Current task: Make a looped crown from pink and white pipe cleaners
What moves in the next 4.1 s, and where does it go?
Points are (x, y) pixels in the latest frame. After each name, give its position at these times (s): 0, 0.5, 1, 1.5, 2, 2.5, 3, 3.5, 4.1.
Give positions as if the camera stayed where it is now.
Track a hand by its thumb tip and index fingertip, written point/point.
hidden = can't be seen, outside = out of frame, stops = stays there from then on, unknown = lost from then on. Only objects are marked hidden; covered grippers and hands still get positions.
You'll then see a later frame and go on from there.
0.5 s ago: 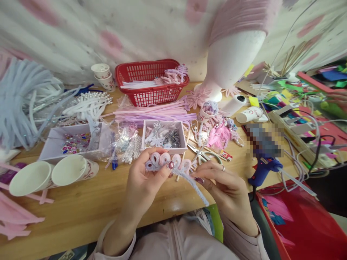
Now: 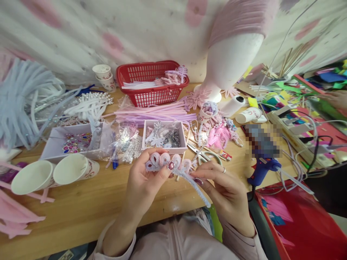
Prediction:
looped pink and white pipe cleaner crown: (172, 163) (173, 165) (172, 163) (172, 162) (172, 162) (173, 163) (173, 162) (170, 147) (147, 156)
left hand: (173, 161)/(167, 154) (174, 163)/(170, 157) (172, 161)/(169, 156) (172, 161)/(167, 154) (172, 160)/(166, 156) (173, 162)/(166, 158) (184, 171)/(179, 164) (185, 160)/(184, 160) (155, 171)/(154, 170)
right hand: (198, 179)/(189, 175) (202, 174)/(190, 175) (200, 172)/(187, 172) (199, 172)/(187, 170) (195, 175)/(187, 172) (194, 176)/(191, 169) (194, 168)/(192, 166) (185, 171)/(180, 162) (199, 153)/(192, 150)

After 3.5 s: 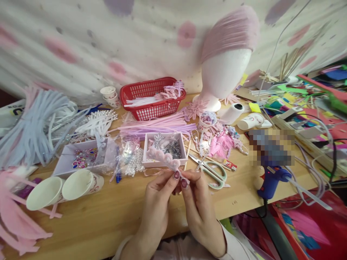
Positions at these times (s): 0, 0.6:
looped pink and white pipe cleaner crown: (167, 160) (145, 171)
scissors with pale green handles: (208, 169) (201, 166)
left hand: (181, 173)/(182, 173) (152, 186)/(152, 184)
right hand: (184, 184)/(177, 176) (200, 164)/(193, 161)

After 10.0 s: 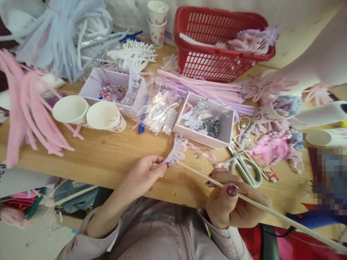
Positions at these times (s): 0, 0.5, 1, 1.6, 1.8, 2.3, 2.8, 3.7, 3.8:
looped pink and white pipe cleaner crown: (176, 151) (180, 152) (184, 147) (185, 140) (183, 138) (181, 136) (179, 135) (188, 141) (189, 141)
thin wooden stick: hidden (231, 168) (227, 166) (228, 169) (228, 173) (225, 179) (222, 178) (324, 220) (323, 218)
left hand: (170, 163)/(168, 167) (171, 167)/(170, 170) (172, 164)/(169, 167) (174, 159)/(170, 163) (175, 158)/(170, 161) (176, 158)/(171, 161) (177, 156)/(171, 162) (189, 169)/(175, 166) (192, 169)/(177, 165)

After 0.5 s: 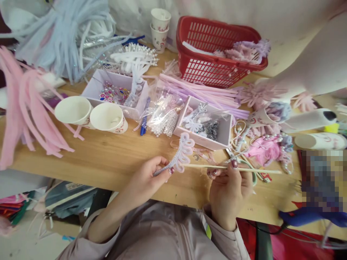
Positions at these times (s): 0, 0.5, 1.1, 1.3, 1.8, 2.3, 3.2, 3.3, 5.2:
looped pink and white pipe cleaner crown: (181, 154) (185, 149) (186, 142) (185, 140) (184, 138) (183, 137) (191, 143) (193, 143) (263, 136)
thin wooden stick: (230, 168) (227, 167) (228, 170) (227, 173) (224, 179) (221, 178) (308, 212) (308, 211) (253, 164)
left hand: (173, 168)/(171, 172) (174, 165)/(171, 168) (177, 160)/(172, 164) (177, 160)/(172, 163) (179, 159)/(173, 163) (181, 158)/(174, 163) (193, 170)/(178, 167) (196, 170)/(180, 166) (286, 165)/(248, 164)
right hand: (232, 161)/(230, 169) (228, 156)/(228, 172) (228, 158)/(231, 176) (229, 161)/(230, 185) (227, 167)/(226, 197) (229, 166)/(227, 194) (308, 200)/(270, 198) (294, 188)/(271, 186) unknown

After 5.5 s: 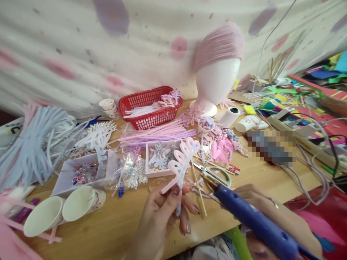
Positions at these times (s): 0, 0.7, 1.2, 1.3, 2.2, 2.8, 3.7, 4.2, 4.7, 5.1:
looped pink and white pipe cleaner crown: (181, 163) (182, 165) (184, 166) (185, 166) (189, 168) (184, 169) (168, 170) (164, 177) stops
blue hot glue gun: (260, 224) (237, 223) (240, 223) (241, 224) (245, 229) (281, 226) (268, 181) stops
left hand: (183, 185)/(186, 191) (188, 192)/(187, 198) (188, 195)/(186, 199) (190, 196)/(188, 198) (195, 199)/(190, 206) (189, 200)/(182, 203) (190, 191)/(183, 198) (185, 207)/(179, 218) (189, 209)/(180, 221) (191, 210)/(183, 218)
right hand: (253, 238)/(236, 213) (214, 234)/(220, 220) (219, 226)/(226, 216) (219, 229)/(229, 219) (223, 232)/(232, 224) (255, 219)/(247, 210) unknown

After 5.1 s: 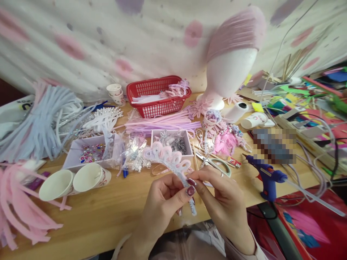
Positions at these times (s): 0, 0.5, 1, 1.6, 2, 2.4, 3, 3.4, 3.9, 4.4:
looped pink and white pipe cleaner crown: (172, 160) (168, 161) (171, 164) (191, 144) (192, 147) (195, 147) (194, 148) (194, 148) (193, 147) (192, 144)
left hand: (196, 188)/(186, 197) (193, 182)/(183, 192) (194, 187)/(183, 195) (174, 168)/(162, 174) (169, 168)/(163, 164) (173, 170)/(174, 170) (192, 178)/(195, 175) (196, 186)/(204, 186) (211, 197)/(211, 202) (195, 191)/(200, 157)
right hand: (192, 179)/(187, 182) (185, 175)/(181, 177) (185, 180)/(184, 182) (198, 160)/(191, 166) (199, 167)/(194, 168) (203, 168)/(197, 168) (202, 167)/(197, 168) (199, 169)/(198, 165) (199, 165)/(198, 163) (199, 162)/(195, 164)

